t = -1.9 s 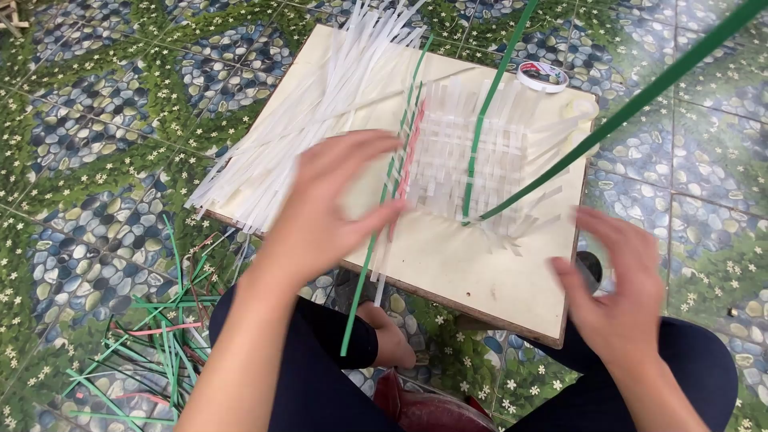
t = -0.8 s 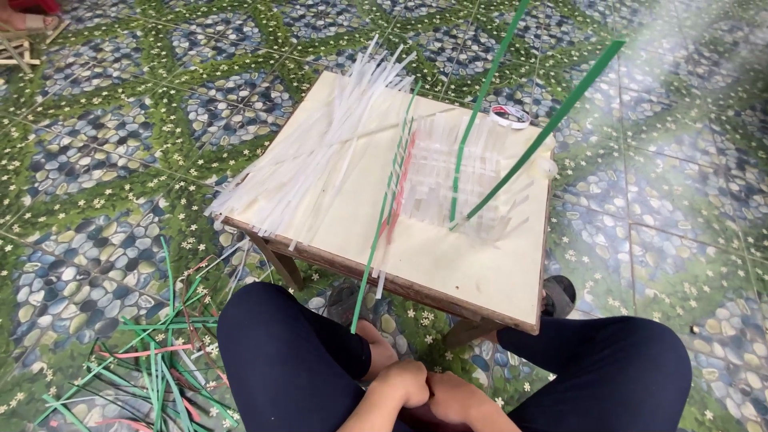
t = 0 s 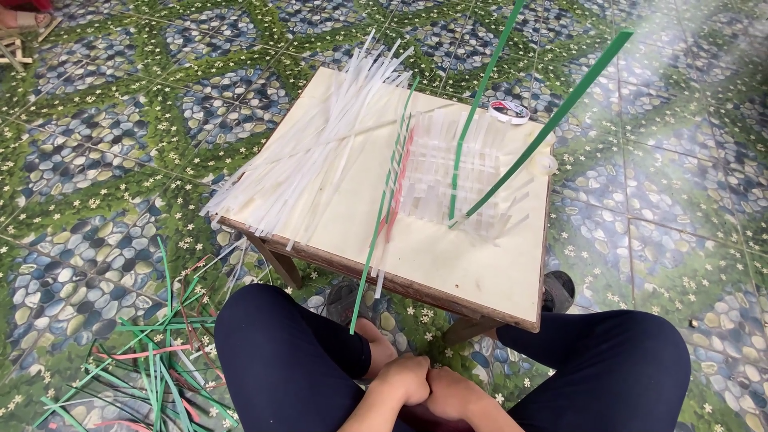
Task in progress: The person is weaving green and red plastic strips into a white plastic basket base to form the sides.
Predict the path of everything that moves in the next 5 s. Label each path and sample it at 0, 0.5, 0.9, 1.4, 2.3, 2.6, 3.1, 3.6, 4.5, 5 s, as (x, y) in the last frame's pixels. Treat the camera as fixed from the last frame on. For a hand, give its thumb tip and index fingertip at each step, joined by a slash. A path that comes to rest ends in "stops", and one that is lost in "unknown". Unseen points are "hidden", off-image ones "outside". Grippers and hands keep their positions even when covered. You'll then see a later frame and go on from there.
white woven plastic basket base: (452, 178) (452, 178) (452, 178) (444, 171) (425, 169) (427, 158) (436, 163) (446, 180) (432, 179) (436, 172)
long green plastic strip: (550, 128) (550, 128) (550, 128) (519, 188) (490, 215) (482, 206) (462, 204) (465, 221) (487, 190) (490, 173)
left hand: (421, 382)/(424, 377) (453, 381)/(461, 377) (445, 232)/(454, 212) (454, 218)/(457, 215) (442, 215)/(447, 210) (444, 217)/(450, 207) (453, 215)/(460, 221) (464, 250)/(470, 241) (446, 220)/(455, 215) (463, 217)/(452, 212)
right hand: (418, 399)/(422, 397) (472, 394)/(476, 400) (491, 214)/(493, 200) (474, 226)/(468, 220) (490, 235)/(488, 228) (486, 229)/(468, 216) (472, 218)/(467, 229) (487, 228)/(483, 236) (472, 205)/(472, 218) (473, 197)/(506, 225)

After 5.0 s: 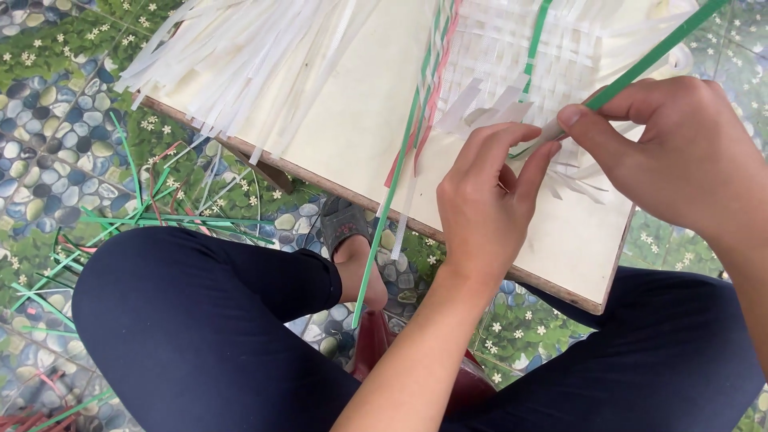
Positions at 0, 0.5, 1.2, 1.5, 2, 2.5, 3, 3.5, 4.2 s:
white woven plastic basket base: (523, 54) (524, 65) (557, 45) (554, 48) (558, 47) (559, 46) (558, 47) stops
long green plastic strip: (642, 65) (653, 64) (754, 28) (701, 18) (690, 25) (692, 20) (686, 30) (681, 39) (741, 68)
left hand: (554, 146)/(536, 136) (550, 144)/(549, 138) (551, 151)/(551, 151) (547, 157)/(547, 154) (576, 141)/(570, 121) (541, 138)/(562, 126) (542, 139)/(570, 124) (544, 135)/(567, 128) (556, 139)/(560, 139)
right hand: (569, 109)/(613, 165) (570, 116)/(597, 168) (575, 145)/(568, 182) (589, 115)/(570, 157) (584, 112)/(631, 171) (587, 116)/(579, 153) (597, 113)/(582, 148) (593, 122)/(580, 151) (561, 155)/(562, 150)

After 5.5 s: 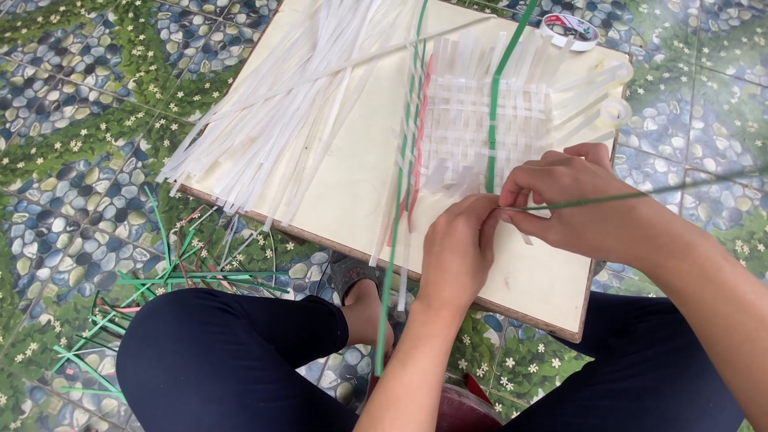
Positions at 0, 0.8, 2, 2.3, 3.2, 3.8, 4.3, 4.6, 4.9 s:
white woven plastic basket base: (485, 132) (472, 133) (464, 128) (465, 131) (470, 134) (469, 131) (470, 123) (476, 127) (476, 127)
long green plastic strip: (642, 193) (599, 227) (564, 216) (578, 222) (592, 222) (586, 231) (545, 213) (525, 204) (503, 194)
left hand: (495, 210)/(504, 209) (493, 217)/(502, 210) (480, 214)/(484, 211) (478, 222)/(497, 201) (480, 223)/(497, 201) (479, 219)/(497, 197) (483, 186)/(495, 186) (483, 192)/(496, 194) (483, 192)/(497, 201)
right hand: (505, 214)/(514, 218) (514, 215)/(526, 219) (512, 220)/(534, 221) (513, 219)/(542, 219) (504, 216)/(550, 209) (526, 212)/(529, 230) (522, 232)/(550, 231) (541, 220)/(558, 232) (535, 216)/(545, 230)

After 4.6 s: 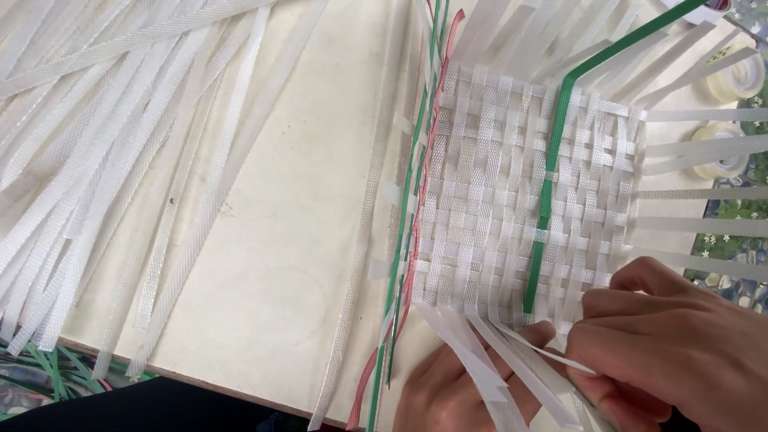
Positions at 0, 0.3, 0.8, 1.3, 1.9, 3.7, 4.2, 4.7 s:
white woven plastic basket base: (530, 204) (528, 199) (532, 202) (529, 217) (562, 305) (584, 331) (575, 315) (609, 365)
long green plastic strip: (631, 431) (582, 387) (577, 385) (637, 414) outside outside outside outside
left hand: (545, 380)/(561, 365) (544, 376)/(560, 380) (548, 377)/(563, 380) (550, 390)/(562, 358) (555, 404)/(572, 382) (562, 407)/(577, 389) (548, 399)/(564, 373) (561, 431)/(583, 393)
right hand: (605, 365)/(636, 406) (600, 367)/(615, 397) (589, 375)/(628, 411) (658, 396)/(649, 407) outside unknown

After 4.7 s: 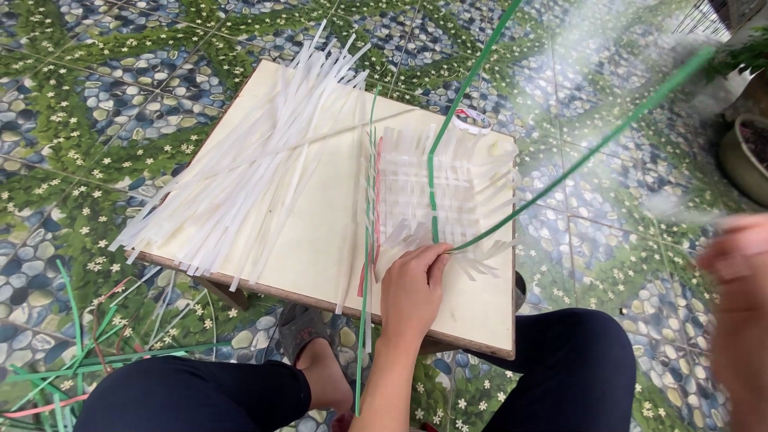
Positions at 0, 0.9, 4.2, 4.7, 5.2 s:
white tape roll with printed core: (470, 120) (470, 120) (469, 124) (466, 154) (462, 144)
left hand: (441, 257)/(451, 248) (526, 344)/(542, 328) unknown
right hand: (730, 250)/(714, 261) (521, 342)/(511, 344) (506, 124)/(499, 113) (484, 146)/(468, 155) (583, 205)/(570, 194)

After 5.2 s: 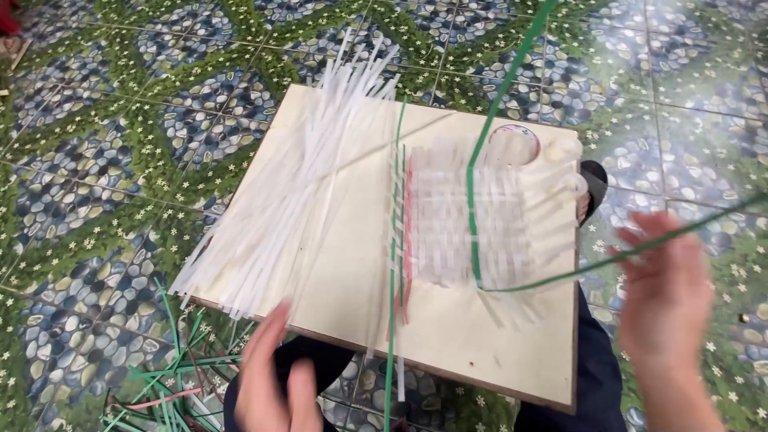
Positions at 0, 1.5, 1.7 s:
long green plastic strip: (636, 250) (523, 188) (518, 195)
left hand: (297, 361)/(287, 311) (379, 189)/(379, 195) (380, 191)/(384, 197)
right hand: (678, 237)/(658, 219) (536, 291)/(533, 255) (535, 291)/(531, 256)

